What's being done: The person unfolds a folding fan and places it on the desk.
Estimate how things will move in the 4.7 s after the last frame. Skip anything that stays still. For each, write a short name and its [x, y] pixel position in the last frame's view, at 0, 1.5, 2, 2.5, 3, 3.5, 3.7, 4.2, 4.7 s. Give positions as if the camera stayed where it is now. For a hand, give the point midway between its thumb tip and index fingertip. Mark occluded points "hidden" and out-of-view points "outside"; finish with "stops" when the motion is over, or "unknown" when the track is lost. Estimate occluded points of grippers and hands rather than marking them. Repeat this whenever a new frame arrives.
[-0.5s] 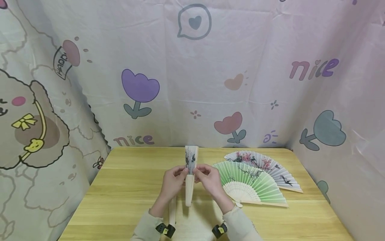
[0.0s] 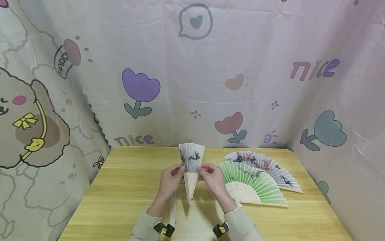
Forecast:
gray folding fan with blossoms and swallows: [191, 169] [192, 162] [191, 159] [190, 157] [188, 152] [188, 150] [188, 150] [190, 147] [193, 148]
left hand: [181, 169] [173, 167] [169, 167] [167, 167] [163, 166] [161, 167] [160, 166] [162, 166] [164, 165]
right hand: [193, 169] [202, 165] [204, 164] [206, 161] [208, 162] [209, 162] [210, 162] [213, 163] [216, 164]

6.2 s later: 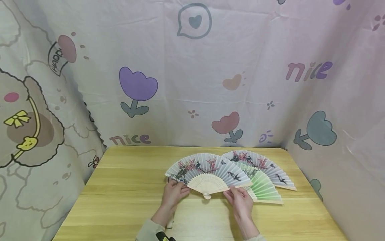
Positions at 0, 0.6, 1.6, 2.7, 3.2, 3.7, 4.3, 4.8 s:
gray folding fan with blossoms and swallows: [207, 171] [211, 172] [215, 176] stops
gray folding fan with red blossoms: [170, 222] [170, 222] [170, 222] [170, 222] [170, 222] [170, 222] [170, 198] [168, 191]
left hand: [179, 184] [184, 184] [183, 185] [159, 183] [155, 188] [159, 194] [162, 195] [161, 190]
right hand: [229, 189] [233, 189] [239, 191] [200, 182] [181, 183] [171, 191] [167, 197] [166, 188]

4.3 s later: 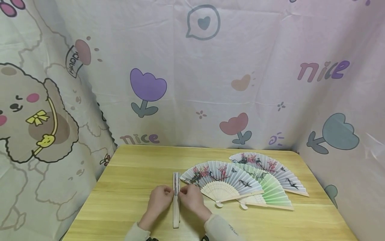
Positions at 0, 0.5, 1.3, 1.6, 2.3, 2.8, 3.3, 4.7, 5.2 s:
gray folding fan with red blossoms: [176, 197] [173, 191] [172, 175] [173, 174] [181, 164] [184, 162] [183, 158] [183, 149] [187, 149]
left hand: [169, 195] [168, 189] [172, 177] [172, 175] [170, 169] [167, 168] [165, 167] [155, 165] [155, 169]
right hand: [174, 196] [173, 188] [174, 178] [174, 175] [187, 169] [192, 167] [196, 165] [203, 163] [204, 163]

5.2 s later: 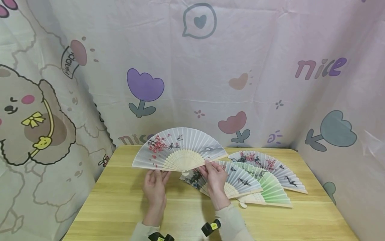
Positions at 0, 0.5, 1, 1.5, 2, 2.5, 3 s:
gray folding fan with red blossoms: [181, 149] [176, 152] [164, 157] [158, 162] [155, 166] [155, 170] [157, 173]
left hand: [154, 169] [148, 173] [136, 179] [131, 184] [129, 188] [129, 190] [129, 193]
right hand: [202, 162] [196, 165] [184, 168] [178, 171] [175, 174] [174, 177] [174, 179]

